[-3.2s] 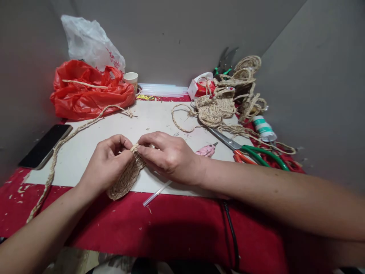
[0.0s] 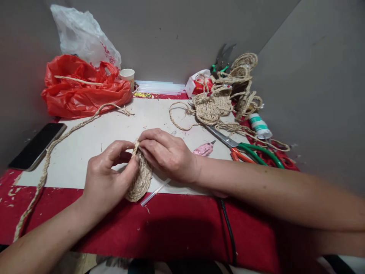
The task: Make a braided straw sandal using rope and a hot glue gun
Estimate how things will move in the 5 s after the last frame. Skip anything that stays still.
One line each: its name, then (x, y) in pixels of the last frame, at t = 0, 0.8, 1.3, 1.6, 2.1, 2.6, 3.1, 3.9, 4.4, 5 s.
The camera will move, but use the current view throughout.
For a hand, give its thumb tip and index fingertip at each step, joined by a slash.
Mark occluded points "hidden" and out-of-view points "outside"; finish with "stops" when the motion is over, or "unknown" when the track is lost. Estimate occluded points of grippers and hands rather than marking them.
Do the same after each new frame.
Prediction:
braided straw sandal: (142, 174) (140, 156) (140, 158) (138, 158) (145, 167) (146, 178) (144, 178) (150, 203) (148, 207) (150, 209)
left hand: (137, 158)/(136, 152) (136, 161)/(136, 154) (138, 163)/(139, 158) (137, 161)/(138, 158) (140, 163)/(140, 158) (143, 163)/(144, 157) (140, 163)/(138, 155) (139, 201)/(146, 207) (133, 195)/(141, 202) (134, 195)/(144, 200)
right hand: (145, 149)/(139, 151) (151, 156)/(155, 154) (147, 155)/(154, 161) (145, 155)/(146, 156) (153, 158)/(155, 163) (149, 160)/(150, 162) (164, 154)/(153, 142) (161, 191)/(145, 187) (163, 197)/(144, 190) (162, 195)/(145, 188)

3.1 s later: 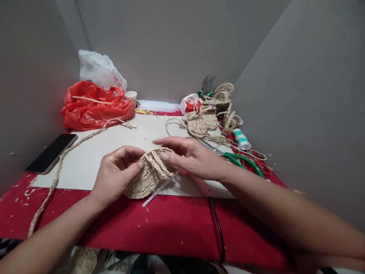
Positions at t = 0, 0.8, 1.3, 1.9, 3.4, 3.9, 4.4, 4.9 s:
braided straw sandal: (147, 174) (152, 188) (151, 192) (152, 194) (146, 207) (151, 208) (154, 199) (154, 194)
left hand: (144, 163)/(143, 157) (144, 188)/(150, 190) (139, 185)/(147, 185) (140, 186)/(148, 185) (141, 187)/(146, 187) (146, 190)/(150, 187) (145, 184)/(147, 165) (152, 174)/(151, 173)
right hand: (162, 155)/(154, 147) (160, 179)/(149, 178) (161, 183)/(148, 179) (161, 184)/(148, 179) (160, 191)/(150, 187) (162, 185)/(152, 184) (165, 179)/(155, 178) (166, 175)/(156, 173)

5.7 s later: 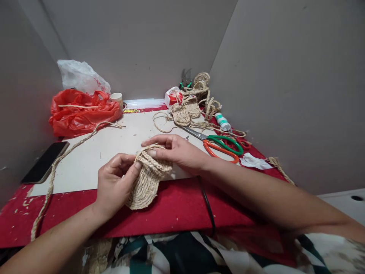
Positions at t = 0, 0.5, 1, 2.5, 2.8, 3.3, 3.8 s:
braided straw sandal: (147, 177) (132, 164) (133, 164) (150, 170) (128, 163) (111, 151) (113, 154)
pink hot glue gun: (182, 141) (182, 141) (182, 141) (182, 141) (182, 141) (182, 141) (170, 156)
left hand: (140, 164)/(139, 162) (122, 151)/(117, 151) (123, 152)/(118, 151) (137, 156)/(138, 151) (118, 141)/(121, 138) (110, 148)/(109, 142) (112, 148)/(110, 138)
right hand: (149, 156)/(143, 149) (150, 158)/(147, 141) (148, 159)/(148, 128) (146, 178)/(142, 184) (157, 150)/(157, 155) (203, 146)/(206, 144) (179, 161)/(177, 146)

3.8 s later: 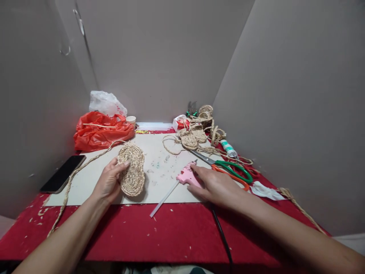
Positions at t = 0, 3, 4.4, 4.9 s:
braided straw sandal: (132, 169) (138, 173) stops
pink hot glue gun: (188, 176) hidden (175, 160) (177, 163)
left hand: (133, 163)/(129, 154) (138, 165)/(138, 160) (138, 166)/(138, 161) (137, 165)/(139, 158)

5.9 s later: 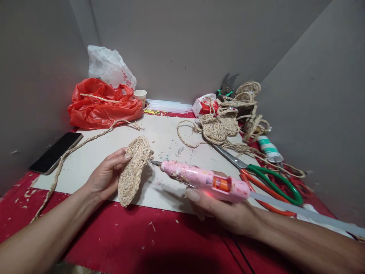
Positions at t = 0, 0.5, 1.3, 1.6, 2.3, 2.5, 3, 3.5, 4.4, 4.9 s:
braided straw sandal: (134, 170) (136, 175) (144, 179) (143, 181) (140, 180) (140, 187) (141, 187) (142, 185) (151, 186) (154, 188)
pink hot glue gun: (202, 180) (197, 183) (198, 185) (199, 191) (201, 205) stops
left hand: (134, 158)/(138, 149) (139, 165)/(142, 159) (137, 155)/(159, 172) (142, 172)/(156, 175) (142, 178)/(155, 170) (145, 186)/(159, 170) (148, 176)/(158, 171) (145, 183)/(161, 179) (142, 178)/(148, 170) (141, 186)/(153, 173)
right hand: (183, 190)/(164, 180) (179, 196)/(188, 210) (178, 194)/(167, 195) unknown

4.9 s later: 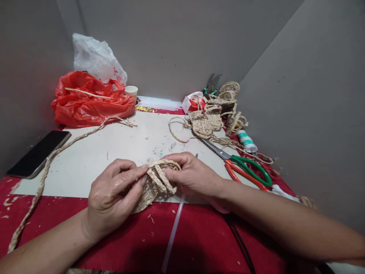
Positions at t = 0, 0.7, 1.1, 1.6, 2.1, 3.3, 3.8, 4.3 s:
braided straw sandal: (154, 183) (158, 183) (158, 182) (150, 179) (153, 182) (153, 177) (151, 176) (134, 158)
left hand: (140, 182)/(152, 168) (143, 185)/(150, 167) (145, 183)/(155, 169) (144, 184)/(139, 150) (137, 177)/(143, 170) (138, 175)/(145, 165) (142, 172)/(143, 157) (128, 159)/(133, 150)
right hand: (159, 180)/(155, 176) (156, 181)/(155, 182) (154, 179)/(155, 182) (157, 173)/(157, 174) (156, 174)/(160, 176) (150, 166)/(151, 164) (153, 163)/(159, 161) (172, 139)/(162, 140)

